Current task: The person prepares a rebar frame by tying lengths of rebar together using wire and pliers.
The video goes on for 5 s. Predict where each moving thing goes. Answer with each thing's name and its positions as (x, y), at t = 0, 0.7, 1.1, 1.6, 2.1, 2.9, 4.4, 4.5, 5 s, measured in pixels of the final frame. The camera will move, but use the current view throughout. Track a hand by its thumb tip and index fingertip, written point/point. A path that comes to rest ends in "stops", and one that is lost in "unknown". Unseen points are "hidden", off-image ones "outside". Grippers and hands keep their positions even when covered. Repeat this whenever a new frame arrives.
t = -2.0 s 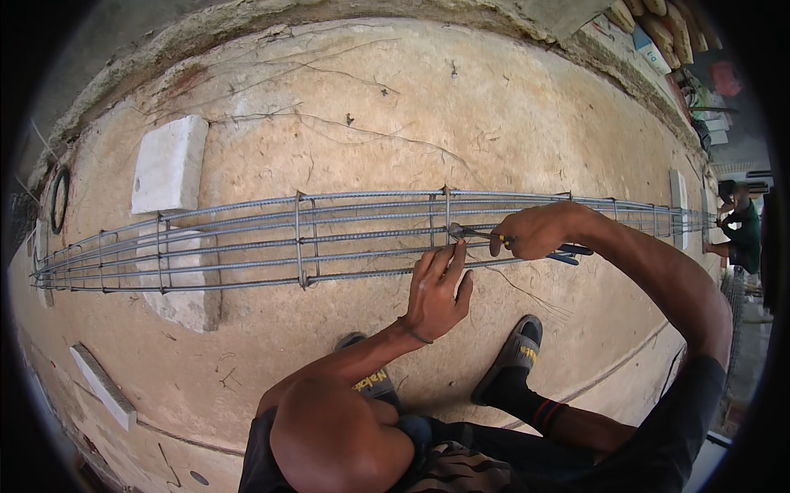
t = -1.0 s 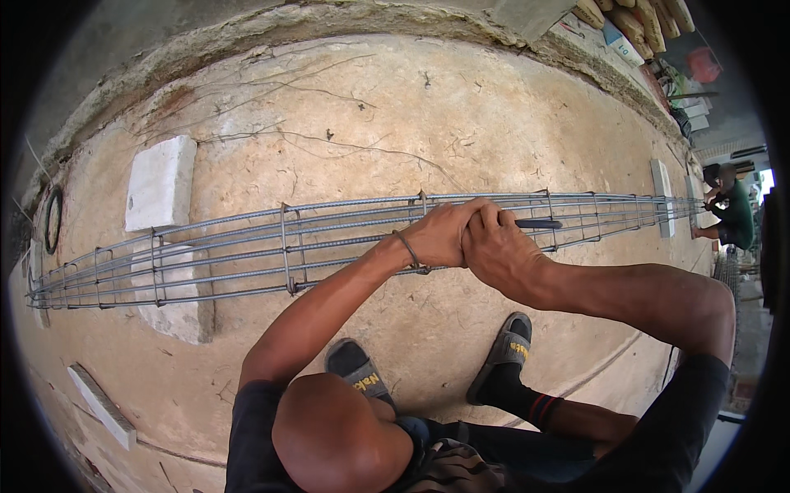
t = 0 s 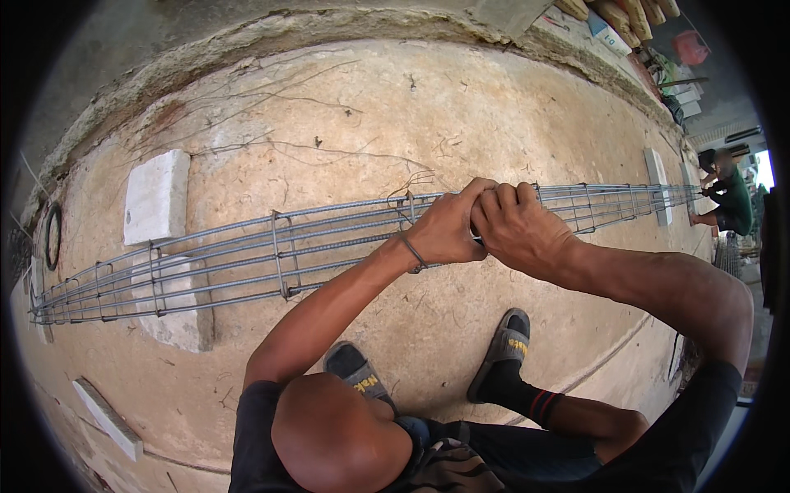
blue-handled pliers: (472, 228) (467, 230) (466, 227) (470, 224) (470, 254) (475, 240) (459, 222) (458, 218) (517, 238)
thin tie wire: (402, 201) (421, 285) (475, 288) (459, 293) hidden hidden (422, 214) (417, 216) (433, 228)
left hand: (487, 250)/(493, 189) (486, 300)/(500, 266) (475, 301)/(468, 285) (483, 249)/(474, 218) (480, 269)/(486, 233) (492, 259)/(482, 237) (422, 207)/(415, 190) (425, 220)/(425, 204) (435, 233)/(437, 215)
right hand: (506, 229)/(495, 207) (502, 232)/(499, 222) (499, 218)/(487, 203) (503, 243)/(488, 209) (489, 289)/(497, 289) (494, 276)/(499, 278) (499, 221)/(492, 202) (503, 219)/(492, 195) (545, 221)/(557, 222)

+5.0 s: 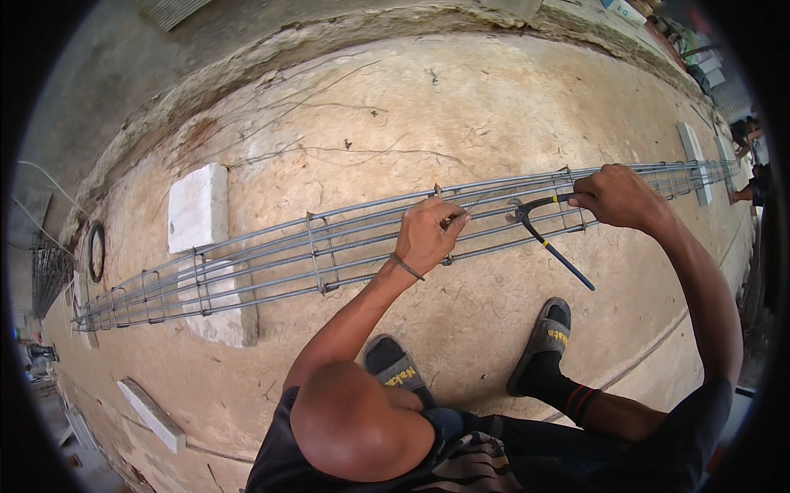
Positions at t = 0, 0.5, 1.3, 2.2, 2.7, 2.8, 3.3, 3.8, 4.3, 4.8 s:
blue-handled pliers: (546, 222) (550, 279) (508, 306) (497, 304) (492, 297) stops
thin tie wire: (462, 217) (490, 243) (429, 148) (374, 204) (505, 267) (509, 269) (485, 231) (481, 216) (438, 212) (480, 169)
left hand: (463, 222)/(464, 204) (470, 241)/(464, 237) (453, 183)/(444, 190) (395, 225)/(389, 241) (492, 275)/(480, 273) (485, 283)/(475, 279) (382, 231)/(380, 220) (378, 227)/(377, 216) stops
right hand: (573, 202)/(586, 202) (567, 271)/(578, 268) (520, 308)/(531, 298) (510, 300)/(516, 294) (471, 240)/(464, 255) (468, 245)/(465, 252) (485, 250)/(487, 240) (460, 257)/(464, 251) (455, 221)/(454, 219) (453, 211)/(455, 207)

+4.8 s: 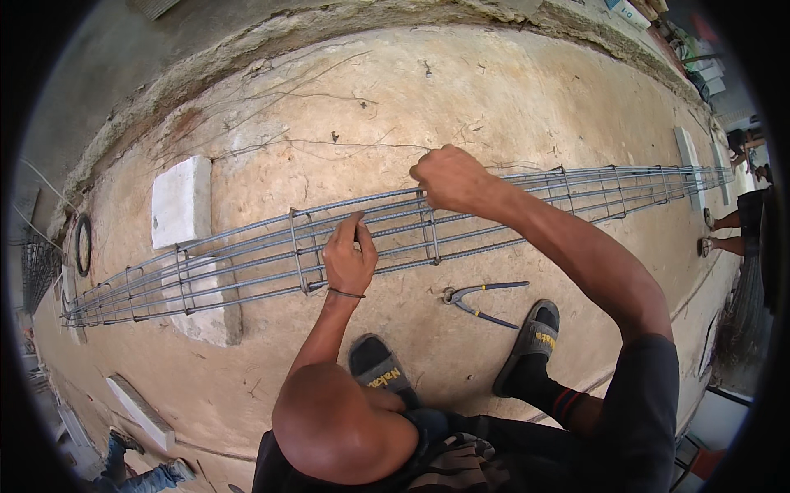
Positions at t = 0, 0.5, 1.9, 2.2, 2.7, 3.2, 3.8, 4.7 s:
blue-handled pliers: (479, 301) (479, 301) (479, 301) (486, 306) (504, 263) (480, 254) (486, 258) (503, 261)
thin tie wire: (475, 168) (441, 241) (415, 252) (381, 234) (454, 303) (477, 299) (480, 298) (377, 210)
left hand: (361, 227)/(362, 216) (359, 225)/(359, 215) (418, 264)/(419, 252) (417, 261)/(419, 254) (453, 291)/(449, 276) (455, 293)/(458, 273) (459, 292)/(460, 272) (412, 225)/(423, 232)
right hand: (445, 210)/(447, 206) (416, 266)/(416, 256) (500, 326)/(497, 296) (504, 331)/(497, 314) (524, 302)/(504, 293) (522, 281)/(505, 268) (499, 277)/(502, 280) (511, 260)/(515, 283)

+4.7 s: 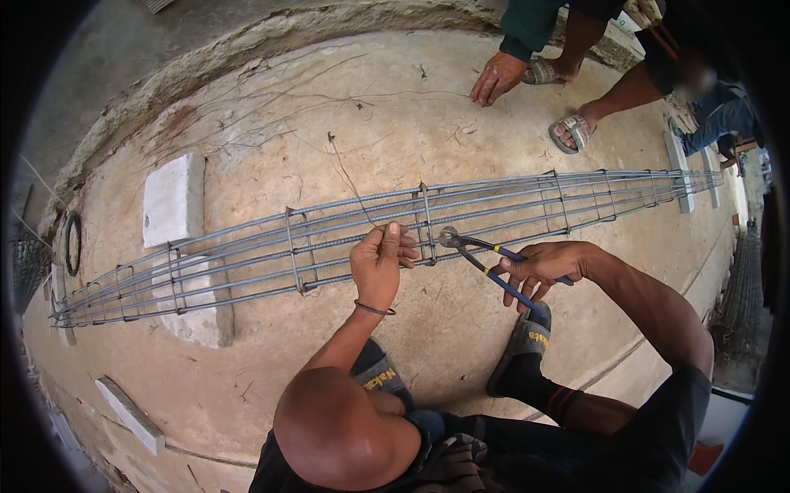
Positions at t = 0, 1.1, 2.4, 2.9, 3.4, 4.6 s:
blue-handled pliers: (491, 260) (489, 325) (489, 325) (489, 325) (487, 309) (645, 186)
thin tie wire: (365, 212) (469, 295) (493, 265) (583, 272) (620, 280) (646, 215)
left hand: (400, 226)/(411, 233) (461, 325)/(460, 333) (458, 285)/(456, 296) (582, 298)/(572, 301) (502, 336)/(506, 317) (649, 192)/(629, 181)
right hand: (500, 259)/(504, 282) (506, 277)/(485, 279) (569, 261)/(564, 221) (611, 269)/(593, 260) (620, 274)/(607, 267) (657, 223)/(639, 216)

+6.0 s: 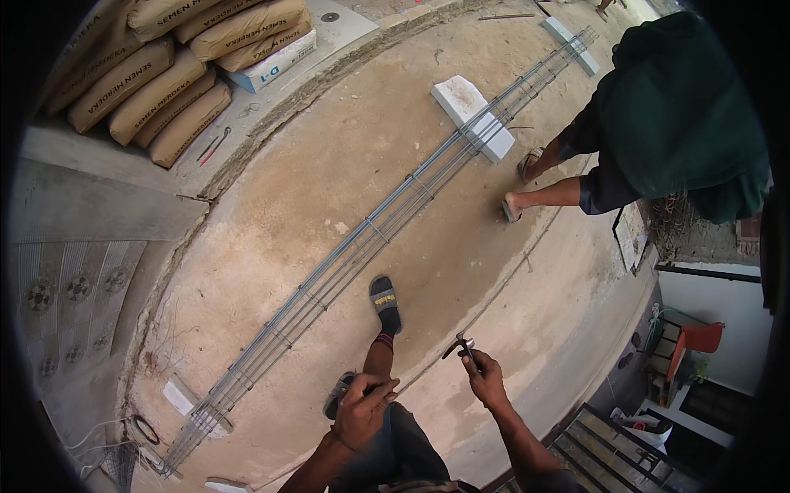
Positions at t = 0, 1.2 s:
blue-handled pliers: (468, 352) (499, 201)
left hand: (390, 395)/(394, 382) (440, 168)/(435, 171)
right hand: (464, 356)/(461, 354) (493, 174)/(501, 166)

